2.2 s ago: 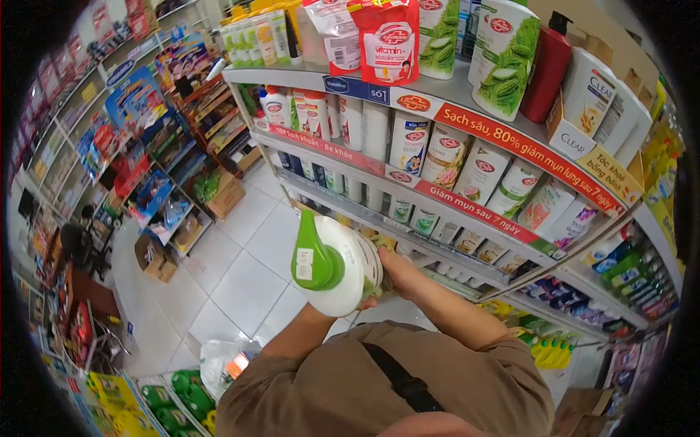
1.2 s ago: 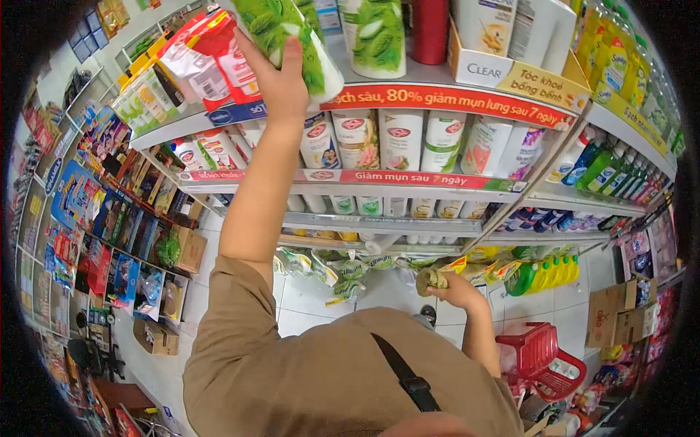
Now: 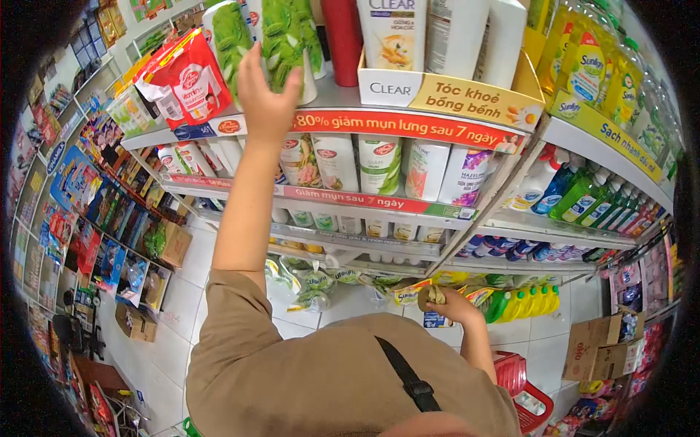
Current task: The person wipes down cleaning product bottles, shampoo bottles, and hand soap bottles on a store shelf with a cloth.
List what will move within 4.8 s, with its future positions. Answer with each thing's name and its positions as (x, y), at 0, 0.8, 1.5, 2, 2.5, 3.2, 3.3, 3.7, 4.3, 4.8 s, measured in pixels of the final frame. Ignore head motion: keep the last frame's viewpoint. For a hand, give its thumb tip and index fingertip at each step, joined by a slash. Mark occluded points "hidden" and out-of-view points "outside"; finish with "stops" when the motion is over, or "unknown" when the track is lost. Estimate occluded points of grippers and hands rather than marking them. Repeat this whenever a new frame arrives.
large green and white Lifebuoy pump bottle: (285, 46) (249, 67) (335, 226) (298, 210) (315, 223) (261, 190) (258, 201) (327, 224) (337, 244) (245, 138)
olive-yellow cleaning cloth: (431, 297) (411, 299) (345, 199) (327, 172) (358, 143) (297, 263) (330, 235) (380, 222) (379, 191) (359, 240)
left hand: (302, 69)/(257, 43) (313, 108)/(235, 97) (313, 275)/(303, 222) (268, 278)/(267, 204) (288, 287)/(282, 220) (280, 267)/(289, 204) (270, 269)/(285, 203) (286, 272)/(308, 219) (300, 262)/(333, 233) (254, 175)/(225, 133)
right hand: (427, 306)/(431, 299) (413, 309)/(411, 299) (322, 243)/(329, 207) (301, 231)/(314, 193) (343, 203)/(338, 165) (304, 284)/(288, 264) (312, 273)/(304, 239) (357, 250)/(343, 210) (338, 237)/(342, 204) (357, 272)/(354, 245)

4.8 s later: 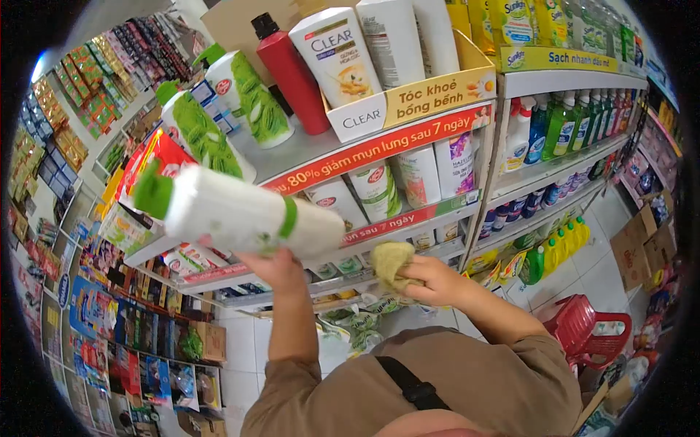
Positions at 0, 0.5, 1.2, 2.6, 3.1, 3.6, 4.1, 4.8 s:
large green and white Lifebuoy pump bottle: (249, 216) (258, 107) (269, 119) (264, 113) stops
olive-yellow cleaning cloth: (393, 264) (460, 258) (455, 261) (429, 296) (381, 313) (364, 318) (256, 300) (306, 297)
large white Lifebuoy bottle with red pump: (241, 240) (241, 240) (241, 240) (241, 240) (234, 242) (208, 260) (269, 290) (332, 325)
left hand: (277, 246)/(230, 219) (277, 116)/(236, 111) (301, 138)/(265, 114) (228, 239)/(217, 241) (229, 226)/(212, 223) (222, 263)/(206, 259) (276, 300)/(277, 284) (320, 345)/(314, 304)
right hand: (404, 293)/(390, 271) (461, 282)/(459, 265) (456, 280)/(456, 265) (441, 294)/(433, 286) (390, 317)/(387, 308) (375, 321)/(371, 310) (275, 317)/(258, 292) (311, 295)/(301, 293)

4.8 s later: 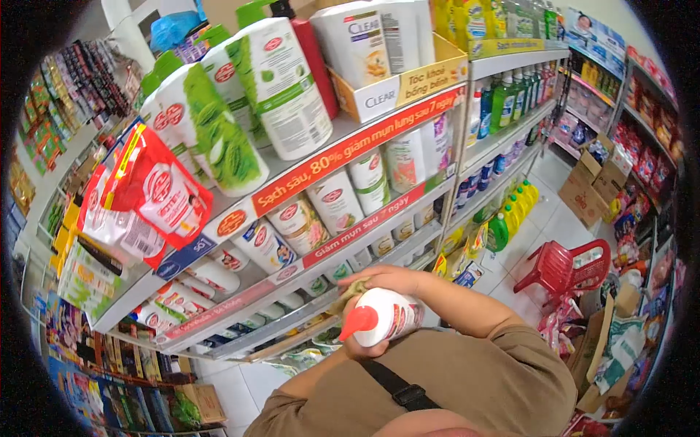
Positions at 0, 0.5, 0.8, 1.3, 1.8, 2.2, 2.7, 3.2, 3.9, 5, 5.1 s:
olive-yellow cleaning cloth: (353, 292) (398, 286) (378, 289) (342, 292) (348, 302) (353, 309) (358, 317) (332, 286) (382, 324) hidden hidden
large white Lifebuoy bottle with red pump: (383, 315) (383, 308) (378, 310) (370, 319) (360, 322) (355, 301) (379, 270) (379, 269) (414, 284) (384, 366) (374, 379)
left hand: (385, 338)/(362, 297) (378, 330)/(351, 292) (372, 336)/(351, 299) (368, 345)/(348, 301) (352, 345)/(340, 304) (324, 320)/(314, 292) (379, 328)/(368, 315) (374, 313)/(350, 298) (392, 282)/(408, 273) (387, 353)/(380, 354) (365, 377)/(360, 380)
right hand: (361, 286)/(344, 291) (393, 282)/(386, 285) (381, 293)/(379, 293) (369, 283)/(335, 282) (351, 286)/(342, 247) (386, 320)/(370, 290) (391, 285)/(385, 287) (394, 290)/(382, 282) (430, 314)/(411, 269) (420, 362)/(391, 356) (404, 375)/(374, 368)

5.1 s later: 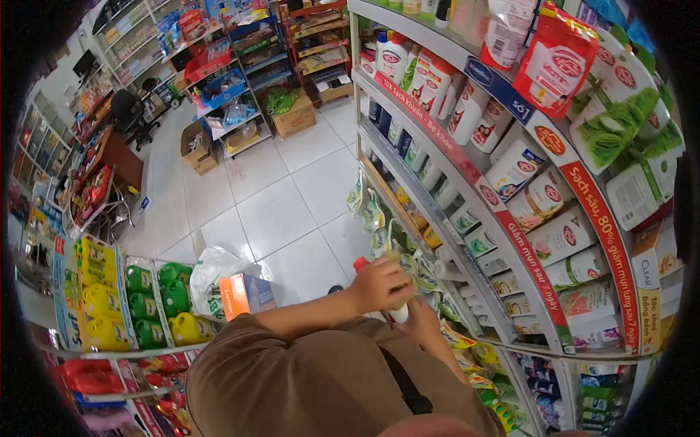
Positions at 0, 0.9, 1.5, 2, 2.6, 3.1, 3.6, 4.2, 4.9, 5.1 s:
olive-yellow cleaning cloth: hidden (369, 243) (354, 207) (375, 169) (433, 159) (424, 181) (443, 201) (397, 175) (414, 256) (350, 242)
large white Lifebuoy bottle with red pump: (388, 293) (431, 180) (475, 130) (484, 132) stops
white Lifebuoy bottle with flat orange-red cap: (436, 87) (436, 87) (436, 87) (436, 87) (436, 87) (437, 85) (424, 99) (434, 203) (405, 209) (437, 217)
left hand: (409, 290)/(405, 285) (364, 234)/(365, 233) (352, 198)/(353, 199) (373, 160)/(377, 163) (422, 87)/(420, 67) (441, 83)/(434, 56) (436, 107)/(418, 72) (454, 224)/(430, 184) (442, 258)/(392, 208) (458, 270)/(434, 212)
right hand: (394, 323)/(404, 293) (445, 184)/(462, 156) (468, 144)/(491, 132) (463, 143)/(494, 137) (427, 172)/(434, 167) (421, 195)/(428, 189) (450, 217)/(456, 206) (447, 210)/(438, 184) (413, 243)/(404, 204) (411, 246)/(404, 204)

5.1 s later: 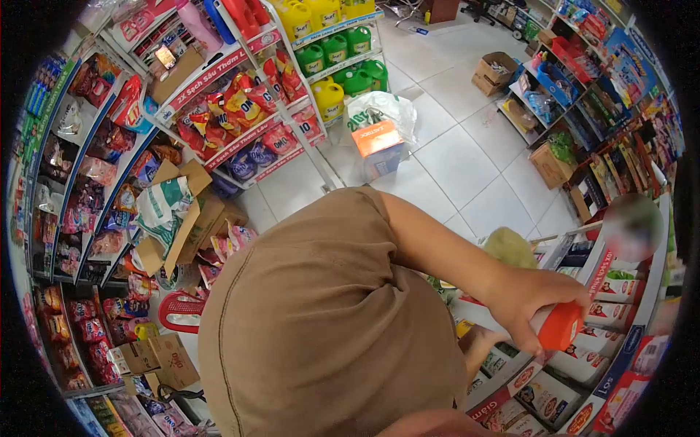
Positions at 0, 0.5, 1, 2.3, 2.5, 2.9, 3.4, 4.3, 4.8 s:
olive-yellow cleaning cloth: (509, 249) (507, 298) (526, 222) (533, 319) (490, 262) (547, 318) (495, 358) (541, 321) (510, 331)
white Lifebuoy bottle with flat orange-red cap: (556, 326) (558, 249) (530, 274) (488, 285) (536, 267) (521, 330) (518, 337) (608, 274) (614, 304)
left hand: (528, 356)/(577, 320) (570, 279)/(583, 217) (539, 266)/(566, 258) (491, 260)/(478, 257) (522, 247)/(518, 254) (503, 317)/(497, 317) (506, 351)/(526, 336) (603, 297)/(621, 277) (609, 318)/(622, 303)
right hand: (516, 309)/(542, 295) (492, 294)/(538, 286) (496, 259)/(541, 263) (503, 303)/(513, 336) (487, 255)/(525, 281) (510, 337)/(522, 343) (491, 342)/(514, 350) (538, 337)/(543, 342) (509, 341)/(509, 348)

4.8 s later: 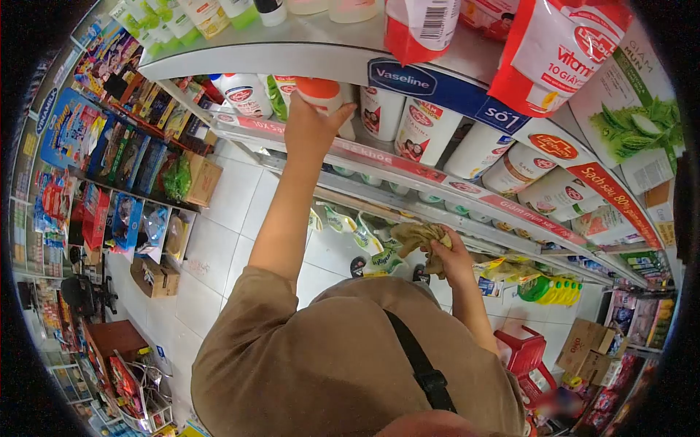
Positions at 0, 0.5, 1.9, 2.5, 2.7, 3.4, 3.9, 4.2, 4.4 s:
olive-yellow cleaning cloth: (421, 243) (412, 242) (351, 230) (377, 214) (351, 249) (354, 230) hidden hidden hidden
small white hand soap bottle with red pump: (246, 95) (240, 93) (367, 239) (360, 230) (338, 203) (392, 222) (430, 220) (447, 222) (450, 221)
left hand: (348, 107)/(315, 89) (243, 87)/(213, 83) (366, 230)/(344, 183) (323, 242)/(351, 179) (295, 193)/(340, 167) (363, 194)/(379, 181) (409, 231)/(424, 222) (466, 263)/(431, 210) (473, 297)/(445, 238)
right hand: (433, 241)/(437, 226) (425, 240)/(427, 227) (349, 222)/(340, 177) (370, 221)/(391, 159) (348, 249)/(366, 189) (392, 237)/(390, 218) (429, 237)/(444, 202) (451, 243)/(464, 209) (463, 226)/(447, 210)

